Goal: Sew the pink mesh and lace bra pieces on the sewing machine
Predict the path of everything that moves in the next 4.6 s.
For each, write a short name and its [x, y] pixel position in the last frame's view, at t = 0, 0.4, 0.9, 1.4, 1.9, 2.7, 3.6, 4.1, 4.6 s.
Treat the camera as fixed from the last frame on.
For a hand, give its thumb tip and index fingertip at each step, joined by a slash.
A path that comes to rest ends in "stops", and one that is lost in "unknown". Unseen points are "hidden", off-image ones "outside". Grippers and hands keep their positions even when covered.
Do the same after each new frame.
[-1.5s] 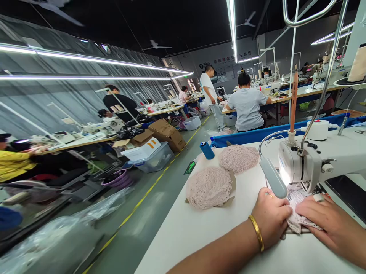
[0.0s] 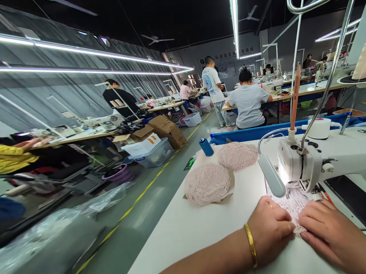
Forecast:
pink mesh and lace bra piece: [294, 205] [294, 203] [293, 199] [292, 195] [289, 196] [280, 206] [283, 200] [283, 200] [282, 206]
left hand: [296, 236]/[294, 233] [291, 221]/[289, 219] [287, 221]/[290, 221] [287, 211]/[287, 210] [287, 210]/[285, 200] [279, 204]/[278, 200] [281, 204]/[281, 203] [282, 204]/[281, 204] [279, 204]/[280, 203]
right hand: [299, 231]/[302, 234] [300, 219]/[294, 215] [301, 222]/[297, 222] [300, 215]/[291, 208] [299, 211]/[289, 198] outside outside outside outside

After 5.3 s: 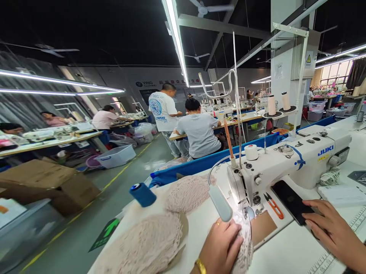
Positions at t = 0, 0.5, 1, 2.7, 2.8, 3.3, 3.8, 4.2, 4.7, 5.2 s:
pink mesh and lace bra piece: [244, 242] [244, 241] [244, 241] [255, 253] [257, 256] [258, 258] [254, 246] [255, 239] [252, 231] [250, 224]
left hand: [239, 236]/[241, 236] [238, 235]/[241, 235] [238, 236]/[241, 235] [248, 250]/[249, 237] [252, 253]/[252, 240] [253, 253]/[253, 245] [248, 243]/[247, 236] [253, 255]/[255, 250] [249, 246]/[252, 237] [250, 255]/[253, 249]
right hand: [308, 224]/[301, 217] [304, 227]/[303, 217] [305, 222]/[302, 216] [261, 250]/[260, 244] [258, 249]/[254, 248] [260, 243]/[253, 245] [261, 238]/[250, 232] [261, 241]/[250, 239] [262, 236]/[251, 235] [262, 241]/[254, 241]

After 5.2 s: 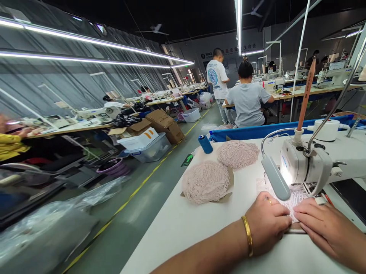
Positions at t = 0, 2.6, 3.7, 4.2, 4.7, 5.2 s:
pink mesh and lace bra piece: [292, 202] [288, 245] [292, 245] [299, 244] [304, 243] [306, 244]
left hand: [287, 228]/[291, 225] [284, 217]/[277, 217] [291, 221]/[293, 220] unknown

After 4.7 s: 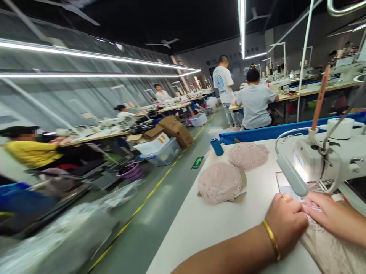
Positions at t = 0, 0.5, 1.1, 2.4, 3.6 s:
pink mesh and lace bra piece: [323, 242] [325, 242] [326, 238] [321, 210] [312, 206]
left hand: [309, 224]/[303, 224] [308, 218]/[306, 216] [306, 215]/[305, 211] [304, 205]/[305, 205] [306, 215]/[307, 215]

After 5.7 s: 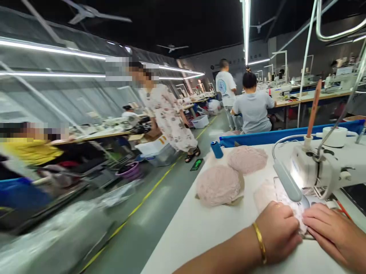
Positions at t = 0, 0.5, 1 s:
left hand: [303, 243]/[293, 233] [306, 242]/[302, 235] [303, 234]/[304, 232]

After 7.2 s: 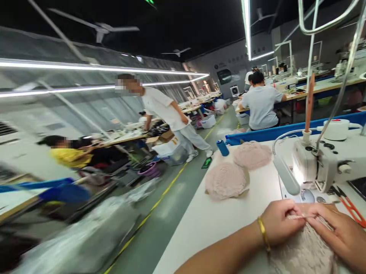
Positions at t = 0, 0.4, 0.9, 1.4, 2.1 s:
pink mesh and lace bra piece: [302, 247] [311, 246] [311, 248] stops
left hand: [309, 227]/[302, 224] [305, 221]/[308, 226] [303, 229]/[307, 228] [301, 230]/[306, 223] [308, 228]/[300, 225]
right hand: [311, 224]/[308, 226] [309, 219]/[307, 221] [319, 225]/[308, 225] [321, 232]/[309, 230] [308, 213]/[315, 226]

